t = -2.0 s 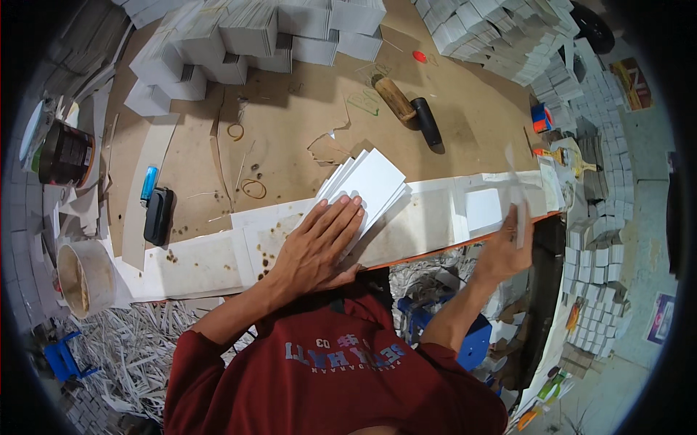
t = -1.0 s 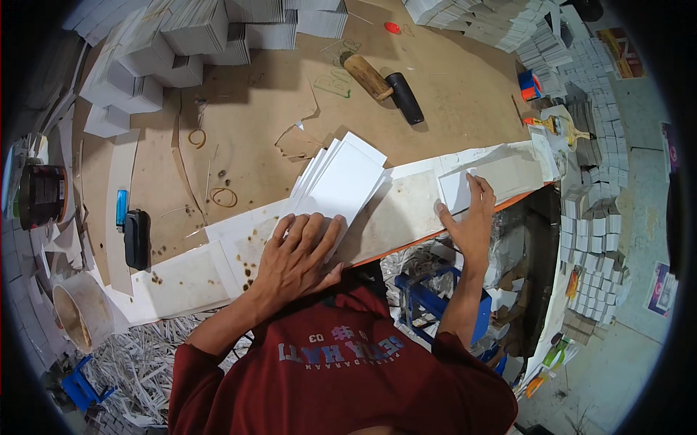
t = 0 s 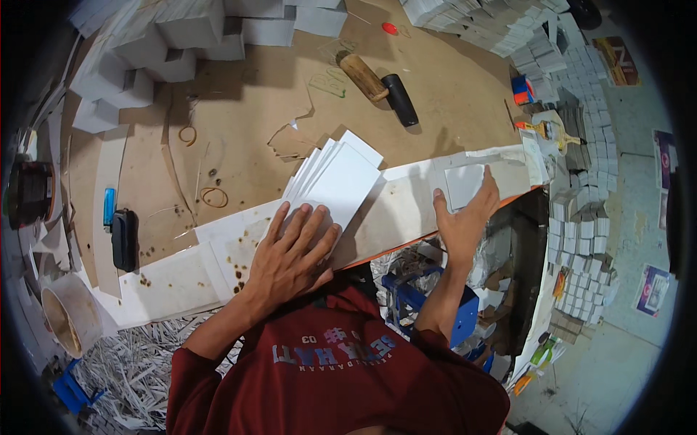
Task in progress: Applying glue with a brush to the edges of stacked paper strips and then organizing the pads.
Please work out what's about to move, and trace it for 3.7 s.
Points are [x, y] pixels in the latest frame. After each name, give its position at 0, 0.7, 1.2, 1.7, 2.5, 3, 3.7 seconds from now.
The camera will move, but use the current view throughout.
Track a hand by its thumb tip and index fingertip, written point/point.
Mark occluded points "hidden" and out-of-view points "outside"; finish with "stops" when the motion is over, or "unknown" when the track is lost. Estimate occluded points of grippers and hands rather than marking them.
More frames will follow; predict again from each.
white card blank: [486, 182] [341, 187] [340, 188] hidden hidden hidden hidden
white card blank: hidden [486, 182] [481, 182] [360, 173] hidden hidden hidden
white card blank: hidden hidden hidden [488, 181] [363, 187] [334, 191] hidden
white card blank: hidden hidden hidden hidden [497, 183] [487, 181] [336, 190]
left hand: [329, 267]/[336, 227] [326, 272]/[342, 235] [333, 265]/[330, 227] [333, 262]/[346, 215] [328, 260]/[339, 218] [325, 258]/[331, 215] [317, 256]/[328, 213]
right hand: [442, 192]/[485, 170] [380, 186]/[407, 153] [463, 199]/[475, 186] [393, 182]/[416, 157] [396, 196]/[429, 159] [452, 199]/[470, 181] [444, 183]/[480, 171]

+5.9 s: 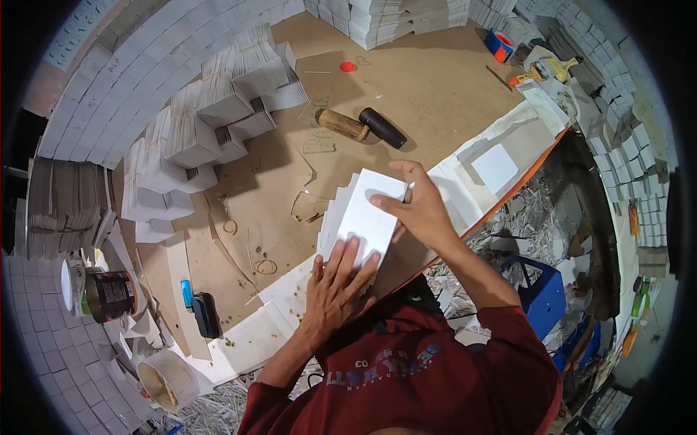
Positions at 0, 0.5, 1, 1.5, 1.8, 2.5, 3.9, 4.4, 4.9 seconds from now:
white card blank: [509, 158] [509, 158] [501, 158] [391, 207] [360, 216] [360, 216] hidden hidden hidden
white card blank: hidden hidden hidden [504, 154] [504, 154] [473, 150] hidden hidden hidden
white card blank: hidden hidden hidden hidden hidden hidden [502, 156] [510, 156] [405, 201]
left hand: [370, 293]/[372, 256] [369, 293]/[364, 256] [379, 290]/[369, 238] [384, 287]/[376, 244] [380, 287]/[374, 245] [383, 286]/[378, 239] stops
right hand: [374, 199]/[393, 168] [482, 182]/[493, 162] [501, 181]/[506, 164] [419, 213]/[430, 176] [432, 190]/[453, 155] [490, 186]/[495, 173] [421, 186]/[435, 155] [509, 173]/[513, 161] [439, 201]/[453, 166]

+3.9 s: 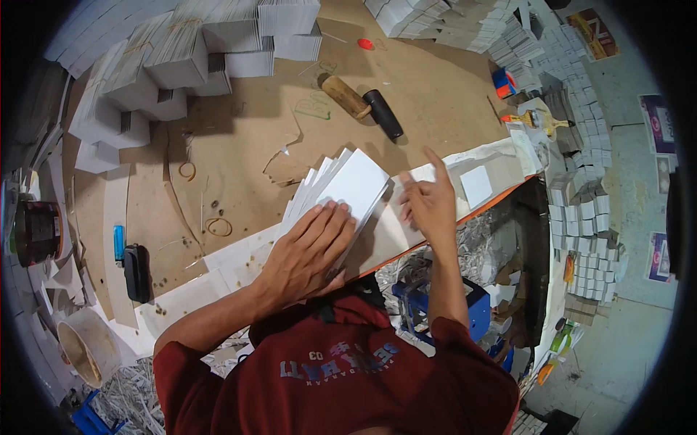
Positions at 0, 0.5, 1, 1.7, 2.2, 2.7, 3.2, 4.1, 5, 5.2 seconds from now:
white card blank: [490, 179] [487, 181] [410, 193] [351, 200] hidden hidden hidden hidden hidden hidden
white card blank: hidden hidden hidden [489, 180] [375, 199] [344, 200] hidden hidden hidden hidden
white card blank: hidden hidden hidden hidden [494, 182] [485, 176] [389, 205] [348, 191] hidden hidden
white card blank: hidden hidden hidden hidden hidden hidden [494, 178] [493, 177] [350, 196] [350, 196]
left hand: [343, 270]/[357, 225] [341, 270]/[348, 223] [345, 271]/[355, 225] [341, 269]/[348, 226] [341, 274]/[363, 231] [338, 272]/[348, 228] [339, 277]/[359, 238] [341, 264]/[346, 221] [341, 269]/[344, 230] [341, 275]/[340, 232]
right hand: [406, 182]/[424, 157] [480, 195]/[485, 185] [437, 203]/[460, 175] [473, 192]/[482, 180] [407, 192]/[424, 165] [467, 190]/[477, 179] [419, 182]/[431, 151] [502, 189]/[505, 181] [462, 180]/[490, 162] [462, 195]/[481, 179]

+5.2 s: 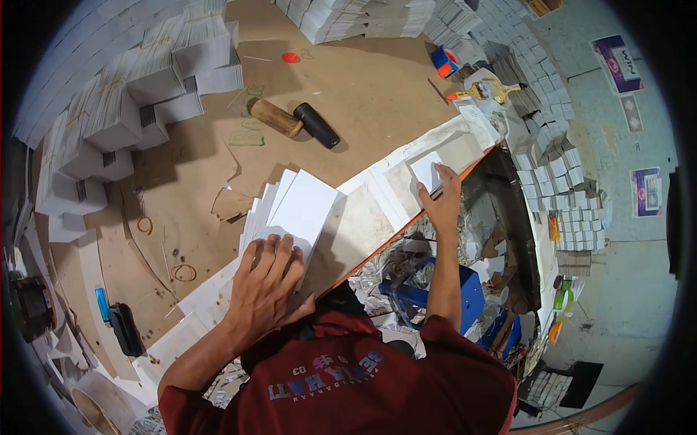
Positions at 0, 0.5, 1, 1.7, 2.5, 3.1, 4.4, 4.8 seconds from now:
white card blank: [443, 163] [376, 176] [301, 213] hidden hidden hidden hidden hidden
white card blank: hidden [454, 162] [454, 162] [321, 199] [289, 210] hidden hidden hidden
white card blank: hidden hidden hidden [470, 162] [454, 163] [291, 199] hidden hidden
left hand: [309, 295]/[298, 255] [308, 291]/[302, 241] [308, 292]/[301, 244] [306, 290]/[296, 233] [304, 285]/[298, 236] [305, 284]/[302, 235] [312, 285]/[294, 245] [312, 282]/[303, 235]
right hand: [421, 186]/[437, 166] [402, 199]/[416, 167] [414, 170]/[436, 149] [341, 205]/[344, 157] [451, 172]/[456, 164] [354, 181]/[375, 147] [416, 174]/[435, 154] [441, 175]/[446, 161]

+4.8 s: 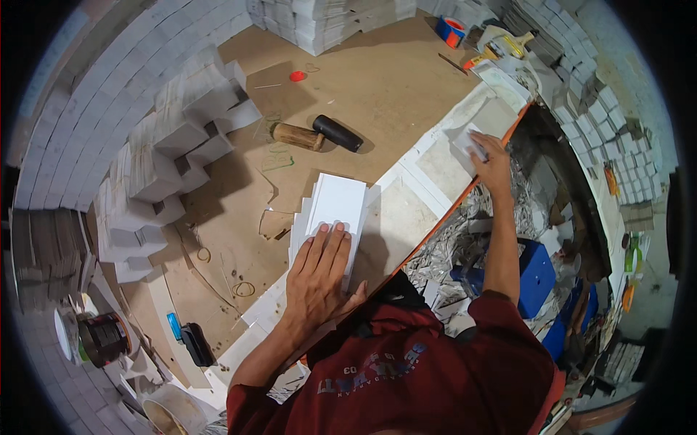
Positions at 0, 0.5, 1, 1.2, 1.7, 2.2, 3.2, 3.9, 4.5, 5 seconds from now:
white card blank: [480, 135] [353, 200] [337, 215] [337, 215] [337, 215] hidden hidden hidden hidden hidden
white card blank: hidden [482, 135] [482, 135] [481, 134] [502, 130] [352, 206] [338, 215] hidden hidden hidden
white card blank: hidden hidden hidden hidden hidden [479, 136] [505, 124] [339, 216] hidden hidden
white card blank: hidden hidden hidden hidden hidden hidden hidden [485, 133] [349, 207] [335, 220]
right hand: [478, 151]/[480, 135] [370, 185]/[378, 139] [465, 157]/[476, 130] [475, 153]/[479, 137] [518, 138]/[511, 134] [385, 195]/[385, 163] [492, 134]/[497, 124] [459, 152]/[475, 126] [377, 211]/[374, 170] [460, 148]/[475, 123]

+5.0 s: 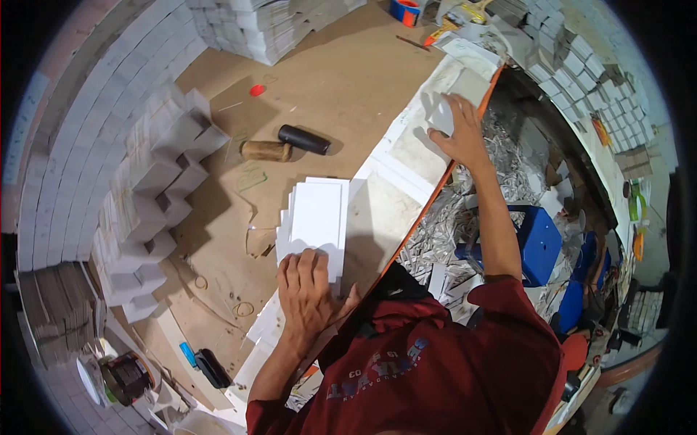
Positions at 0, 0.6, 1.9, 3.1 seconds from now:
white card blank: [455, 105] [321, 216] hidden hidden
white card blank: hidden [462, 103] [303, 210] hidden
white card blank: hidden hidden [435, 112] [327, 210]
left hand: [351, 286]/[323, 254] [346, 288]/[317, 249] [352, 286]/[337, 246] [347, 284]/[326, 248]
right hand: [433, 127]/[443, 97] [338, 219]/[327, 154] [341, 204]/[338, 146] [341, 215]/[347, 157]

